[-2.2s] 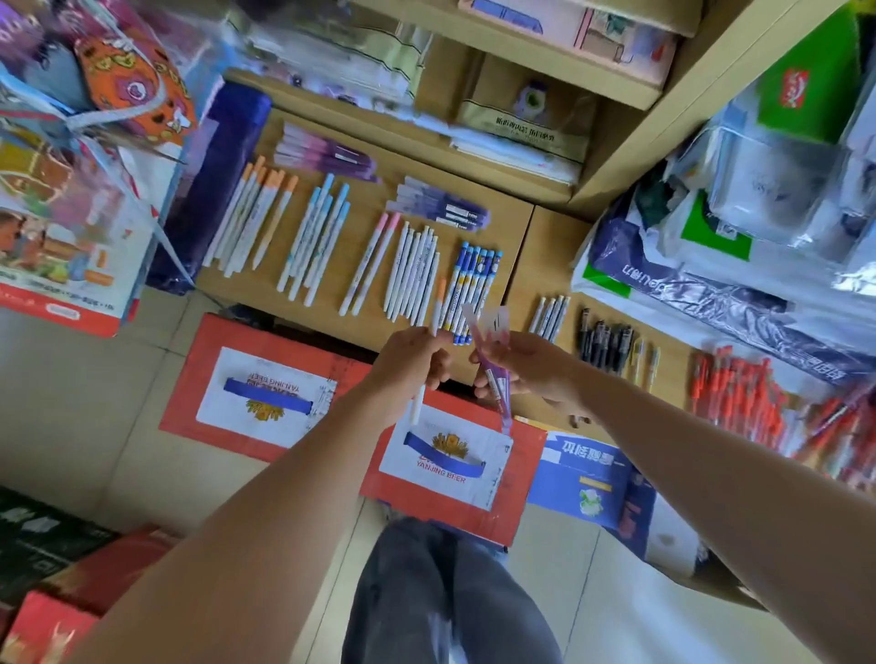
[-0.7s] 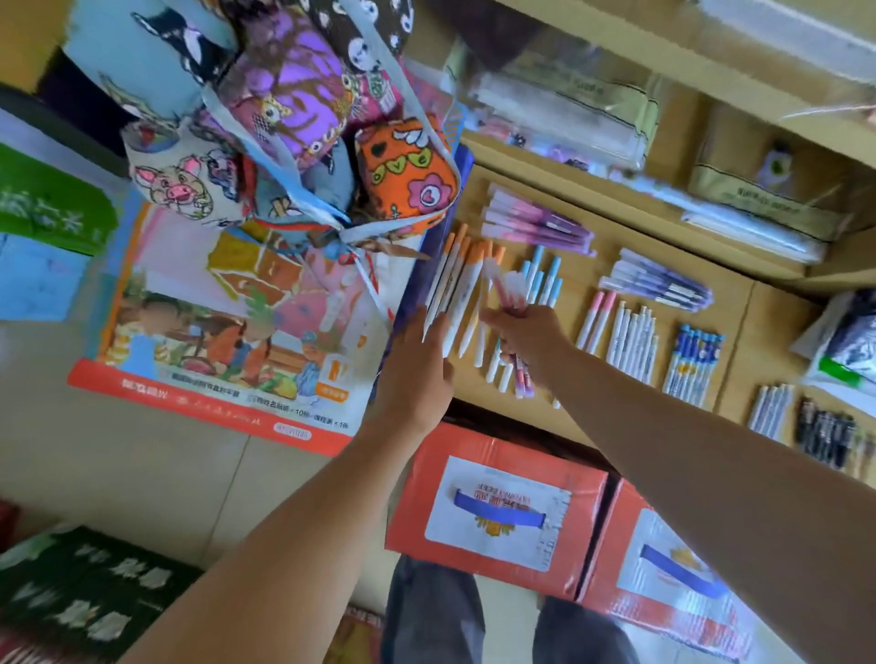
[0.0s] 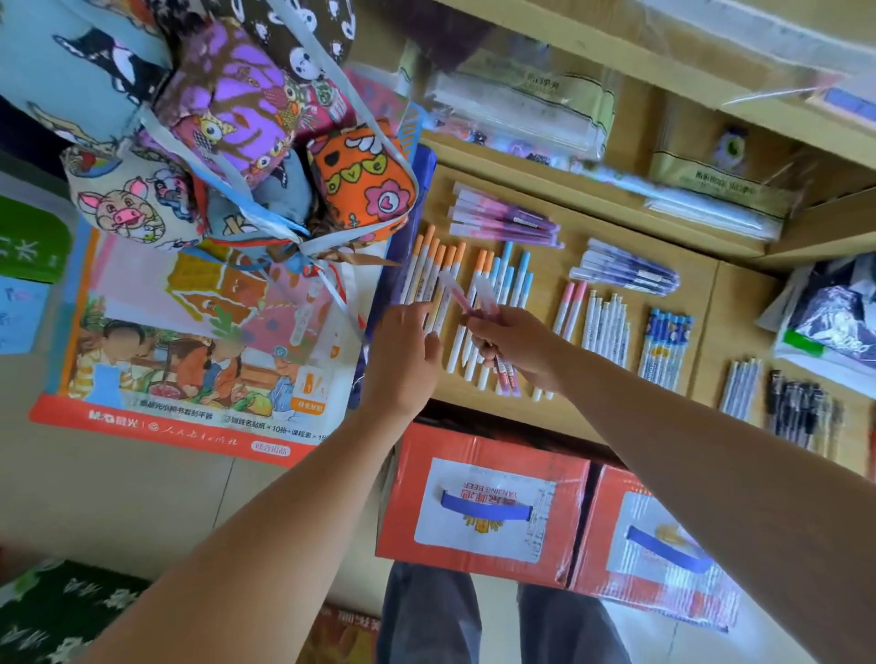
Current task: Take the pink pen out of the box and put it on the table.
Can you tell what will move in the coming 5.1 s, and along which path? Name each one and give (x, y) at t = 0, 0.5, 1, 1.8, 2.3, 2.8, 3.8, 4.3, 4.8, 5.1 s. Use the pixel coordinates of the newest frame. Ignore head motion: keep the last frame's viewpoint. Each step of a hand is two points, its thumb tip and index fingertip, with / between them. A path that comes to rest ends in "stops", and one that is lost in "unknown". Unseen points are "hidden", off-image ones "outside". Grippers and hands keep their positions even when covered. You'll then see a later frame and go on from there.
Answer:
small bunch of pink and purple pens: (487, 335) (515, 377) (531, 371) (512, 219) (495, 220) (495, 220) (496, 221) stops
left hand: (432, 330)/(427, 300) (507, 329)/(484, 332) (527, 335)/(517, 336) (494, 220)/(475, 200) (464, 239)/(480, 197) (475, 239)/(487, 187) (486, 245)/(484, 186) (461, 289)/(466, 276) (456, 318)/(447, 308) (456, 302)/(443, 305)
right hand: (470, 325)/(463, 330) (493, 383)/(495, 386) (516, 387)/(512, 371) (550, 238)/(542, 226) (524, 233)/(525, 213) (509, 232)/(516, 200) (517, 234)/(520, 199) (517, 286)/(513, 277) (481, 315)/(478, 306) (488, 321)/(487, 311)

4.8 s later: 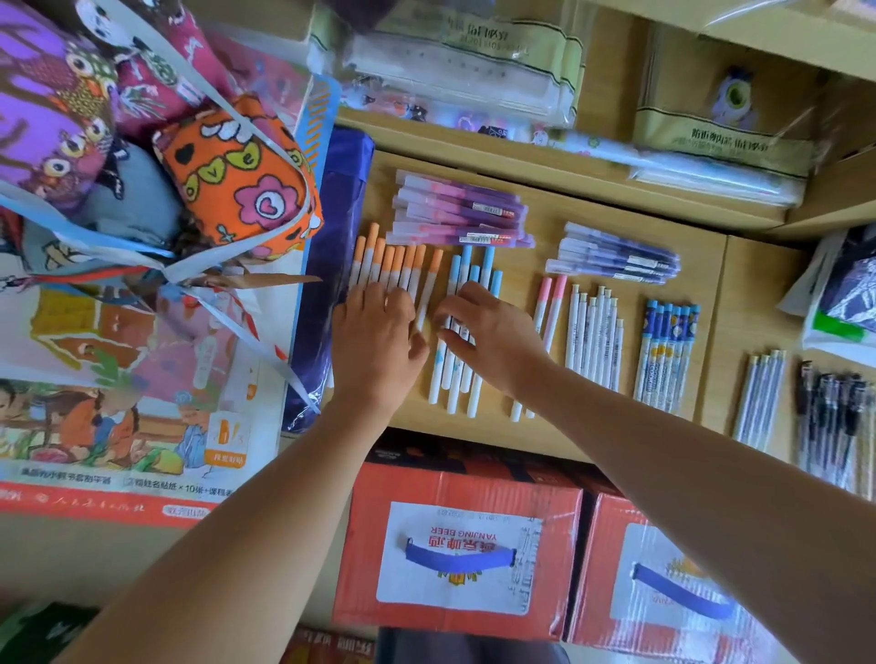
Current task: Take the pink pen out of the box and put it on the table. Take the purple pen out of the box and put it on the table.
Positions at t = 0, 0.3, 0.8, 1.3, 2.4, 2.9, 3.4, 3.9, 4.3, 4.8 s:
pair of orange-capped white pens: (418, 304) (414, 299) (421, 294) (432, 323) hidden hidden hidden hidden hidden hidden
left hand: (412, 332)/(399, 321) (411, 313)/(397, 317) (426, 317)/(410, 321) (536, 334)/(525, 338) outside outside outside outside outside outside
right hand: (440, 326)/(438, 315) (450, 332)/(449, 320) (457, 339)/(456, 329) (554, 365)/(548, 366) outside outside outside outside outside outside

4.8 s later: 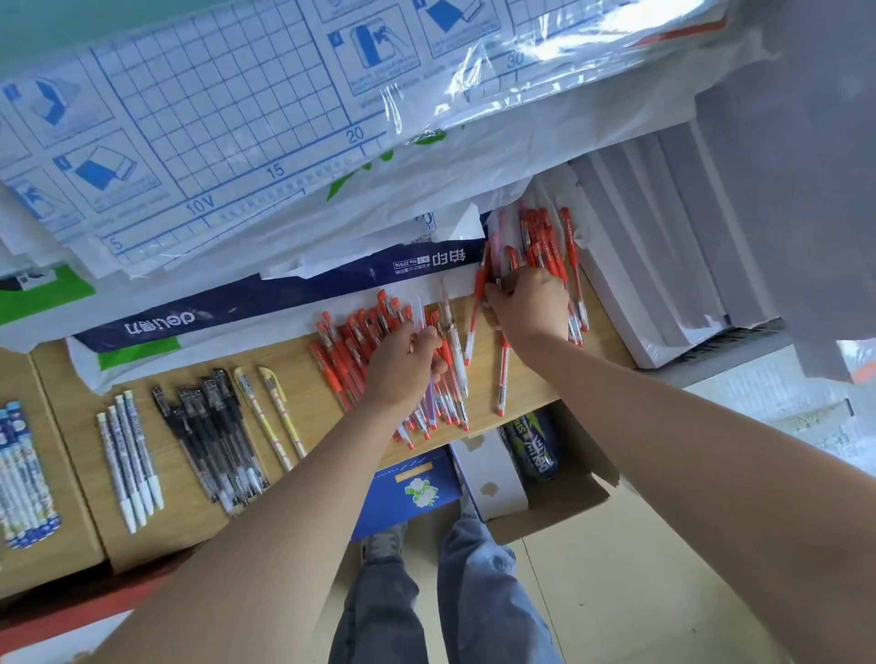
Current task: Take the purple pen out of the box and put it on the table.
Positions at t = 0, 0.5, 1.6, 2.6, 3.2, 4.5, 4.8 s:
bunch of translucent purple and pink pens: (426, 363) (433, 365) (476, 367) (450, 361) (444, 354) (280, 456) (116, 541)
left hand: (433, 325)/(442, 345) (440, 325)/(451, 341) (483, 343)/(484, 352) (454, 338)/(461, 343) (448, 328)/(456, 333) (283, 435)/(294, 436) (112, 519)/(106, 548)
right hand: (491, 283)/(499, 299) (492, 296)/(497, 310) (479, 370)/(490, 388) (509, 339)/(519, 344) (514, 263)/(528, 273) (300, 495)/(318, 462) (130, 570)/(152, 568)

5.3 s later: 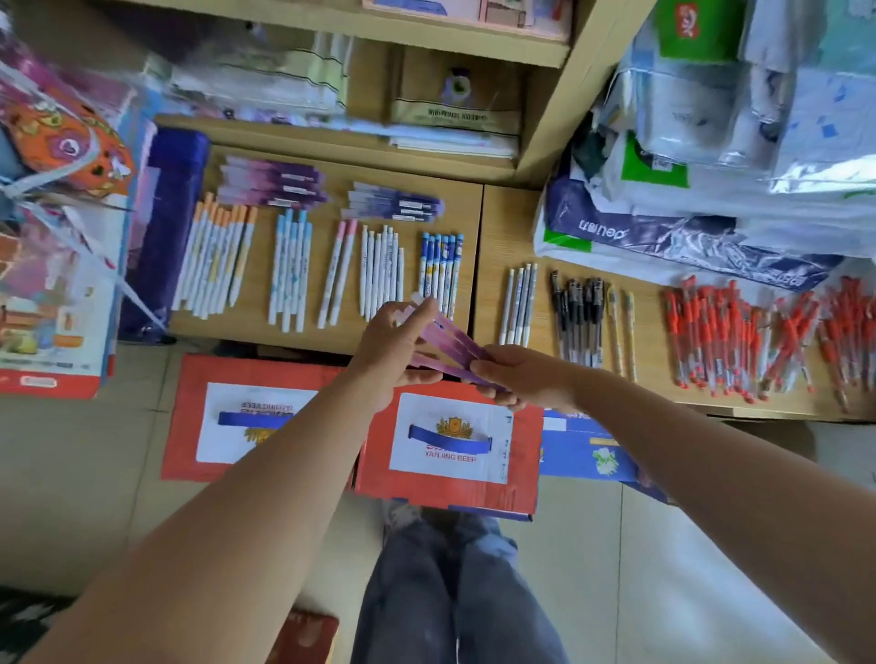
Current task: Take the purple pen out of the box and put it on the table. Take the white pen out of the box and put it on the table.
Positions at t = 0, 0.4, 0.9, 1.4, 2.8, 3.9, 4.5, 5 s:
bunch of translucent purple and pink pens: (445, 342) (393, 328) (291, 264) (219, 167) (252, 171) (277, 169) hidden hidden
left hand: (436, 297)/(425, 309) (374, 290)/(375, 296) (292, 257)/(291, 263) (221, 174)/(229, 182) (252, 207)/(255, 158) (434, 289)/(450, 290) (606, 371)/(611, 348) (618, 359)/(619, 346)
right hand: (470, 366)/(473, 383) (429, 341)/(430, 354) (352, 263)/(344, 270) (301, 190)/(287, 189) (289, 203)/(301, 177) (486, 295)/(479, 285) (635, 359)/(651, 349) (651, 353)/(654, 360)

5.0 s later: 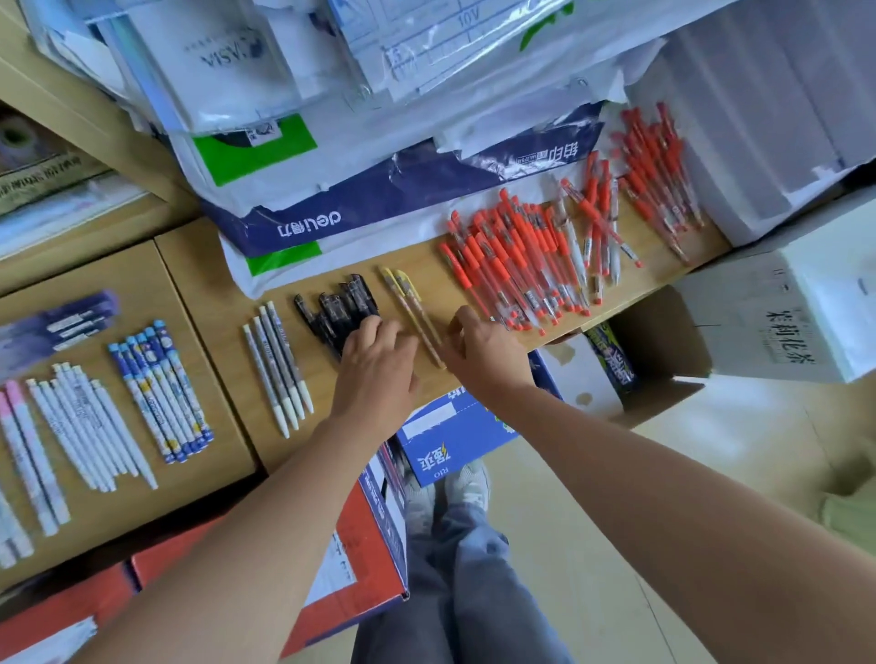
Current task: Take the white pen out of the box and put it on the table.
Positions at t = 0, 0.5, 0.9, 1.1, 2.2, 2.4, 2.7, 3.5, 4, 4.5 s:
pair of translucent white pens: (575, 253) (575, 253) (572, 232) (602, 241) (561, 263) (562, 265) (582, 263) (462, 327) (480, 305) (487, 293)
bunch of orange-red gel pens: (515, 263) (515, 263) (515, 263) (515, 263) (515, 263) (515, 263) (515, 263) (529, 252) (559, 236) (608, 220)
left hand: (412, 366)/(413, 342) (468, 311)/(478, 290) (524, 281)/(531, 267) (568, 233)/(563, 245) (568, 236)/(549, 267) (568, 242)/(551, 274) (583, 240)/(574, 272) (465, 302)/(460, 324) (484, 282)/(472, 314) (489, 276)/(488, 292)
right hand: (448, 332)/(460, 334) (584, 256)/(592, 245) (578, 253)/(596, 259) (597, 245)/(607, 258) (603, 228)/(628, 240) (612, 220)/(653, 238) (589, 266)/(600, 269) (483, 295)/(478, 282) (516, 298)/(496, 272) (520, 282)/(507, 269)

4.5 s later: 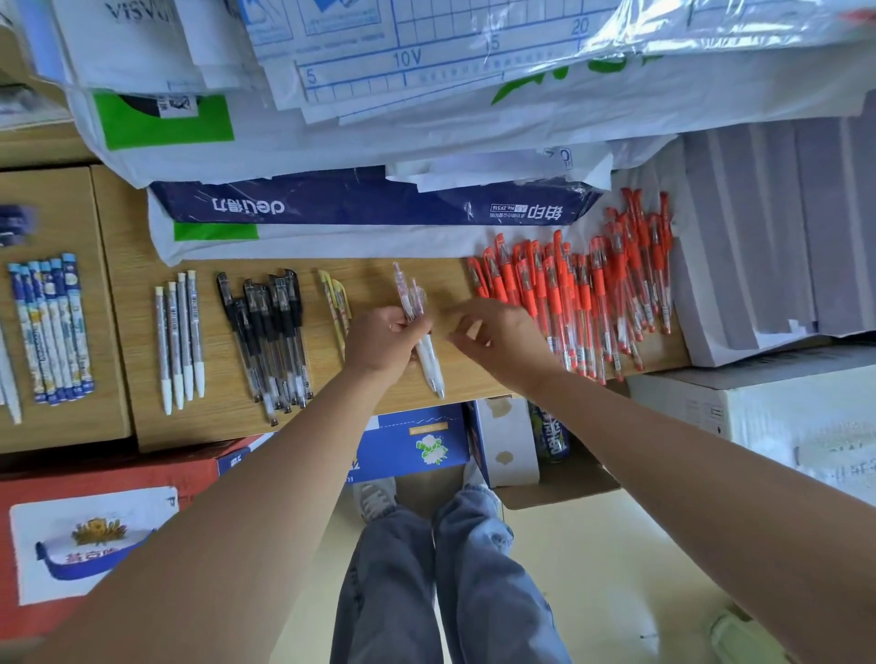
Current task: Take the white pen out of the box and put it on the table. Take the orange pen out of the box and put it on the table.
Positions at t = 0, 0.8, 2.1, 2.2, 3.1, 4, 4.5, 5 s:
bunch of orange-red gel pens: (564, 301) (564, 301) (565, 300) (573, 296) (584, 293) (560, 293) (552, 297) (558, 300)
left hand: (427, 316)/(424, 330) (371, 344)/(355, 318) (516, 317)/(496, 299) (526, 320)/(507, 300) (509, 337)/(505, 328) (541, 300)/(503, 305) (535, 305)/(513, 313) (536, 299)/(520, 307)
right hand: (454, 334)/(448, 315) (429, 349)/(450, 319) (622, 305)/(667, 272) (614, 307)/(662, 274) (569, 315)/(586, 309) (555, 312)/(602, 296) (550, 313)/(579, 306) (567, 315)/(574, 318)

